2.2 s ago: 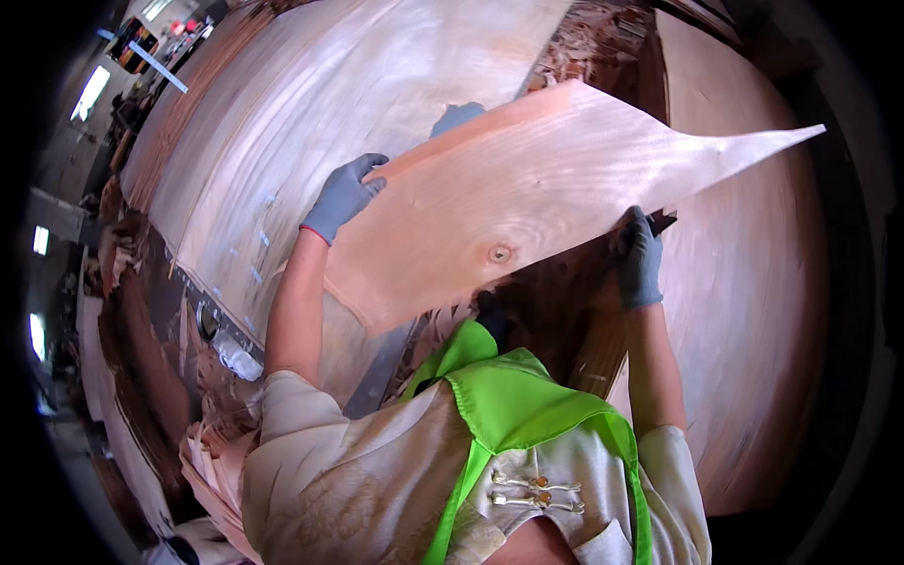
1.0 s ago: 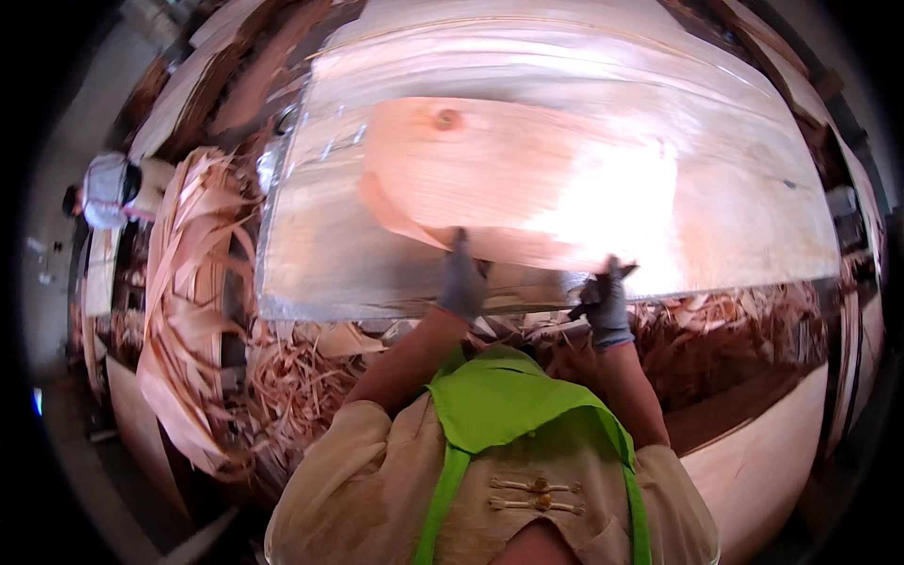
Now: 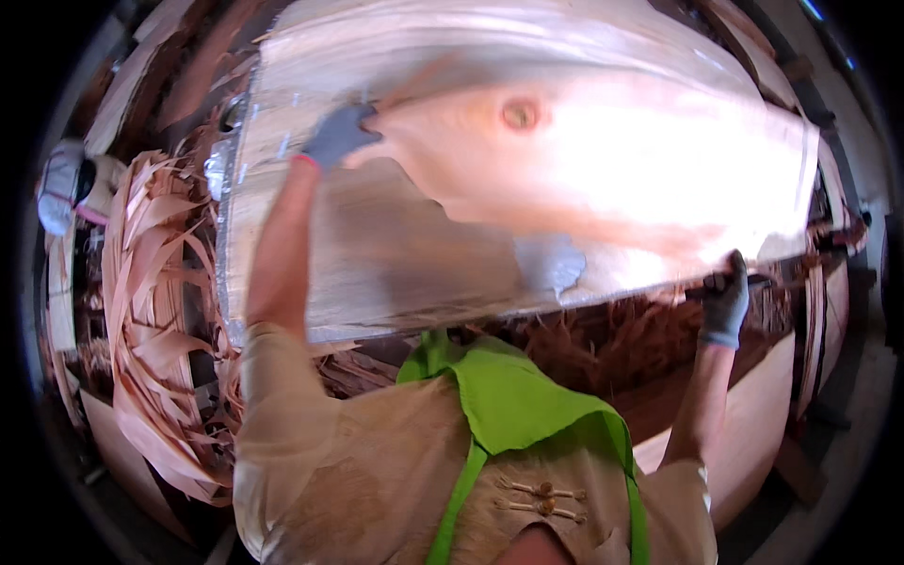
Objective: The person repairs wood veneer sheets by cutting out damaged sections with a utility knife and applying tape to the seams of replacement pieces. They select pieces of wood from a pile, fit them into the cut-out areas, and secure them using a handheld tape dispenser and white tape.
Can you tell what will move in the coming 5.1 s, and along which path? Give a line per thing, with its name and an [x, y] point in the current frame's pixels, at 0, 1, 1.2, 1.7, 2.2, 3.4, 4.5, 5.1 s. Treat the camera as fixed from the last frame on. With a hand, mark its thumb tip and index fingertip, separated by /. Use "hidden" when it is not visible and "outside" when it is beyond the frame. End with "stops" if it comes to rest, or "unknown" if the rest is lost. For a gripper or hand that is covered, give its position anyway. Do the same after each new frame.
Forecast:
pinkish veneer patch piece: [586, 177] [482, 243] [499, 239] [522, 250] [511, 256] [499, 263] [472, 258] [472, 258]
black utility knife: [720, 287] [641, 254] [653, 232] [648, 288] [626, 283] [639, 266] [385, 254] [369, 256]
left hand: [377, 137]/[376, 119] [453, 310]/[477, 319] [393, 303]/[419, 300] [395, 297]/[393, 296] [382, 310]/[388, 312] [406, 313]/[386, 329] [356, 264]/[335, 249] [354, 260]/[340, 240]
right hand: [734, 258]/[729, 259] [637, 226]/[631, 237] [647, 204]/[642, 219] [639, 265]/[637, 272] [622, 272]/[619, 275] [627, 273]/[631, 264] [391, 269]/[397, 258] [383, 265]/[387, 255]

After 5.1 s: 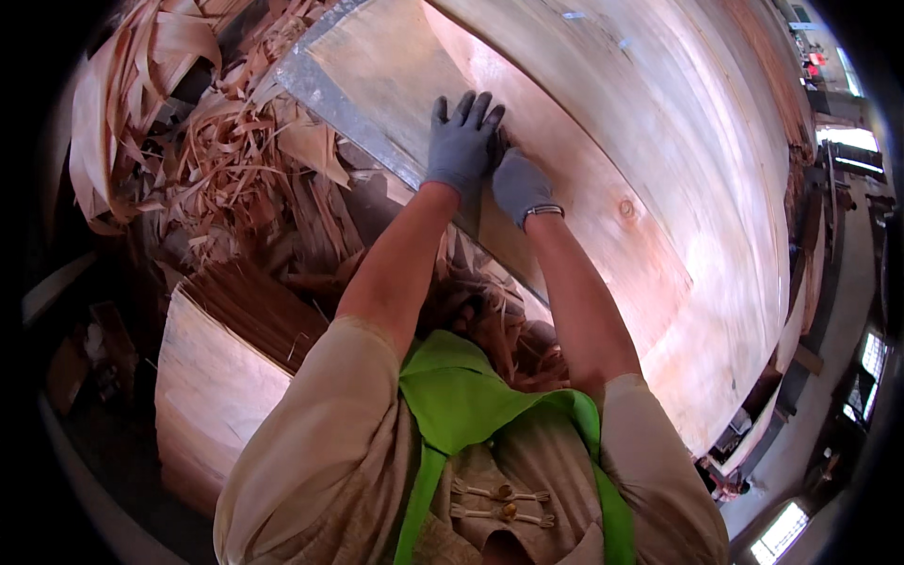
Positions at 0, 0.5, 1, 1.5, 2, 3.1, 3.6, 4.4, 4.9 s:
black utility knife: [501, 144] [501, 197] [506, 248] [509, 265] [542, 280] [504, 143] [532, 161] [617, 209] [652, 271]
left hand: [493, 134]/[502, 105] [489, 173]/[498, 140] [493, 211]/[514, 188] [493, 230]/[521, 211] [495, 230]/[521, 212] [501, 179]/[505, 159] [513, 163]/[525, 129] [603, 223]/[618, 189] [608, 229]/[626, 207]
right hand: [508, 165]/[514, 160] [503, 221]/[514, 208] [506, 265]/[514, 260] [508, 288]/[520, 277] [540, 291]/[546, 288] [520, 156]/[518, 153] [547, 174]/[546, 172] [628, 225]/[631, 224] [654, 282]/[654, 282]

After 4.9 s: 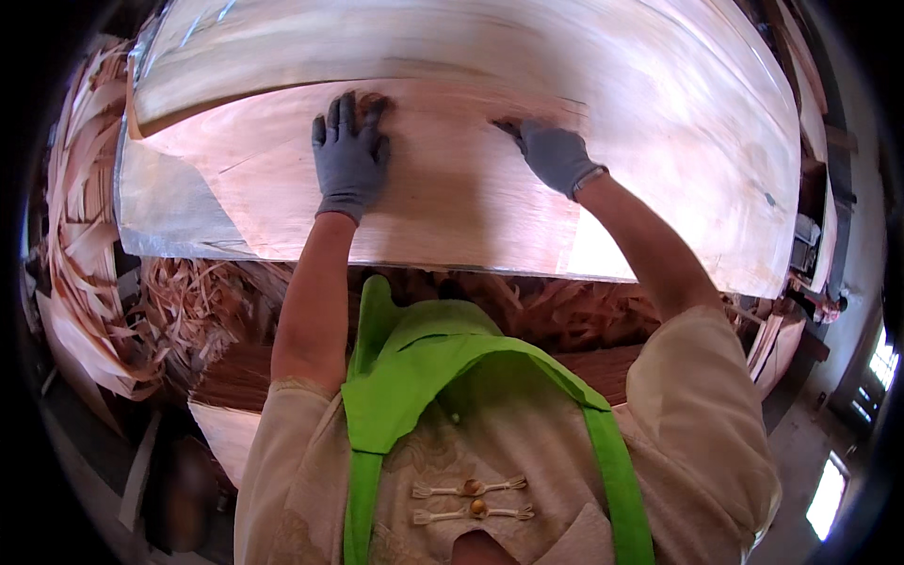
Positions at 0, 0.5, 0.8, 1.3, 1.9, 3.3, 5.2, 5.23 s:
black utility knife: [510, 129] [532, 146] [540, 183] [553, 228] [554, 277] [440, 202] [477, 180] [477, 180]
long veneer offcut strip: hidden hidden hidden hidden hidden [385, 100] [176, 291] [178, 291]
left hand: [384, 136]/[382, 99] [500, 166]/[507, 124] [508, 171]/[525, 139] [535, 232]/[561, 208] [542, 252]/[566, 240] [528, 106]/[529, 95] [269, 273]/[267, 266] [269, 272]/[267, 266]
right hand: [520, 140]/[528, 138] [546, 159]/[552, 159] [553, 200]/[553, 193] [557, 245]/[561, 227] [556, 295]/[561, 289] [463, 200]/[462, 189] [496, 184]/[494, 169] [495, 183]/[494, 168]

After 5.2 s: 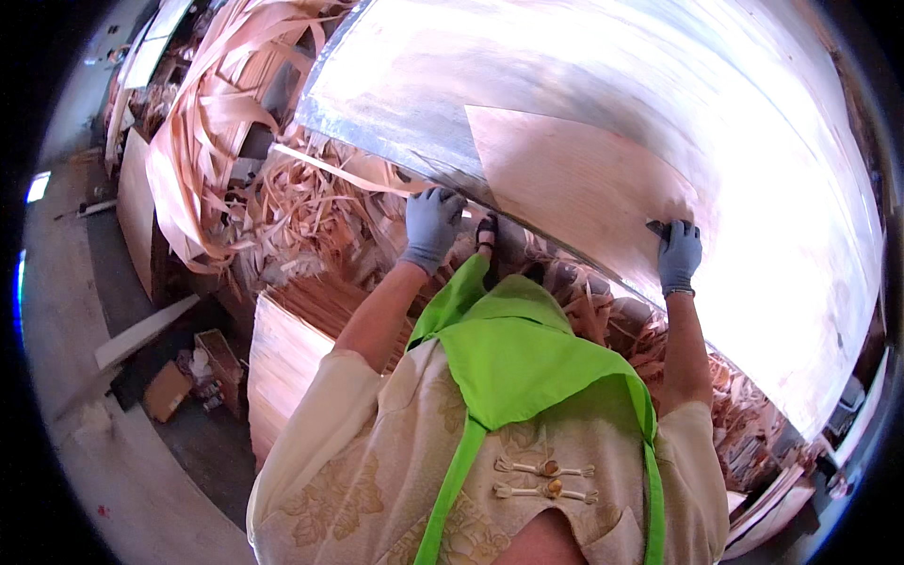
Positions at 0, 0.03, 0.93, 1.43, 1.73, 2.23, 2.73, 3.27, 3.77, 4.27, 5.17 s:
black utility knife: [657, 227] [657, 227] [665, 209] [756, 105] hidden hidden hidden [605, 109] [781, 433] [546, 373] [448, 256]
white tape strip: hidden hidden hidden hidden hidden hidden hidden outside hidden [535, 314] [428, 197]
left hand: [460, 212]/[461, 206] [459, 213]/[460, 206] [379, 228]/[353, 202] [244, 100]/[215, 95] [306, 37]/[294, 23] [280, 87]/[275, 75] outside unknown
right hand: [669, 237]/[673, 224] [669, 236]/[673, 224] [674, 220]/[676, 219] [741, 102]/[746, 101] unknown

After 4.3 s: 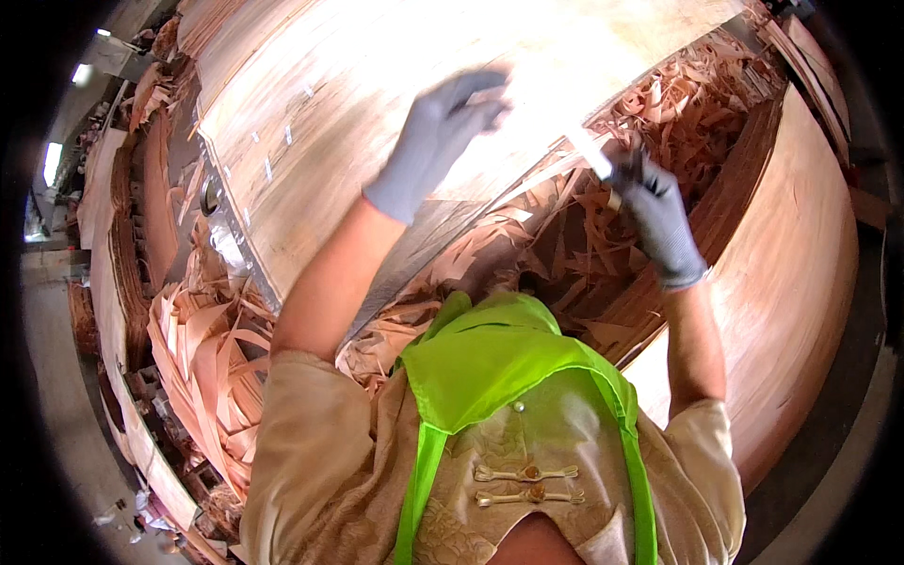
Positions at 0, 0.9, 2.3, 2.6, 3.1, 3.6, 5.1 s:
black utility knife: [636, 158] [517, 244] [504, 208] [507, 210] [514, 238] [474, 233] [489, 218]
white tape strip: [586, 148] [458, 238] [475, 208] [478, 213] [483, 224] [446, 244] [459, 225]
left hand: [504, 109]/[510, 86] [463, 230]/[465, 228] [463, 221]/[461, 188] [464, 222]/[473, 191] [462, 220]/[477, 208] [397, 190]/[392, 160] [447, 239]/[454, 209]
right hand: [616, 177]/[605, 173] [495, 252]/[496, 229] [483, 216]/[481, 215] [484, 218]/[485, 222] [486, 242]/[485, 250] [454, 244]/[451, 250] [473, 232]/[473, 238]

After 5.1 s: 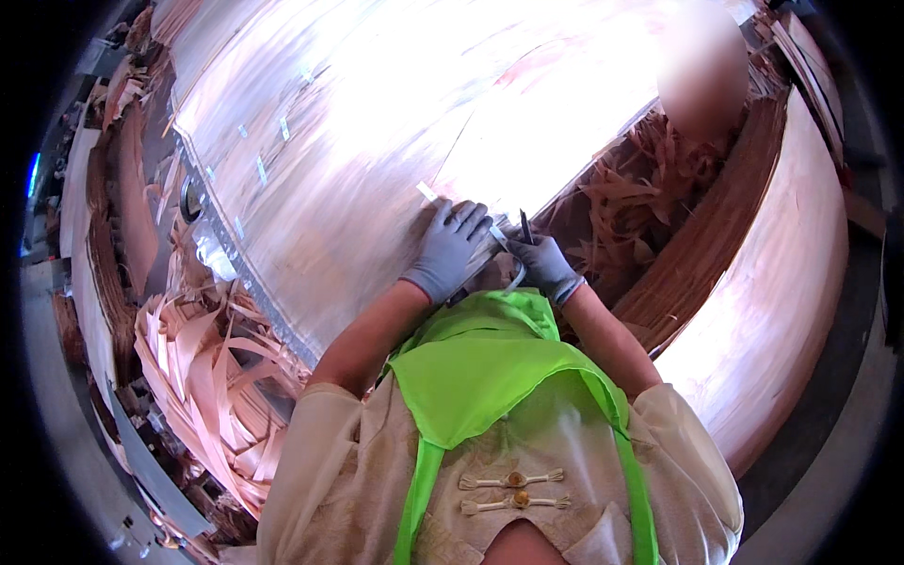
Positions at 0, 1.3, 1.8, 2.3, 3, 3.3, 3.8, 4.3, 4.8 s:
pinkish veneer patch piece: [544, 127] [544, 127] [544, 127] [544, 127] [544, 127] [544, 127] [544, 127] [544, 127] [517, 140]
black utility knife: [525, 229] [660, 95] [633, 73] [611, 41] [601, 61] [599, 96] [498, 58] [607, 105] [622, 155]
white tape strip: [500, 240] [636, 127] [609, 89] [582, 44] [566, 53] [575, 51] [511, 75] stops
large pale veneer sheet: [410, 85] [410, 85] [410, 85] [410, 85] [410, 85] [410, 85] [410, 85] [410, 85] [467, 49]
left hand: [482, 252]/[489, 219] [627, 97]/[642, 88] [571, 75]/[579, 61] [556, 68]/[562, 41] [574, 64]/[582, 58] [575, 62]/[586, 53] [512, 83]/[509, 61] [467, 225]/[433, 196] [399, 301]/[393, 297]
right hand: [508, 243]/[507, 249] [647, 99]/[644, 102] [618, 73]/[614, 81] [596, 38]/[585, 36] [591, 68]/[590, 74] [582, 89]/[584, 97] [503, 71]/[499, 71] [598, 118]/[600, 120] [617, 148]/[610, 149]

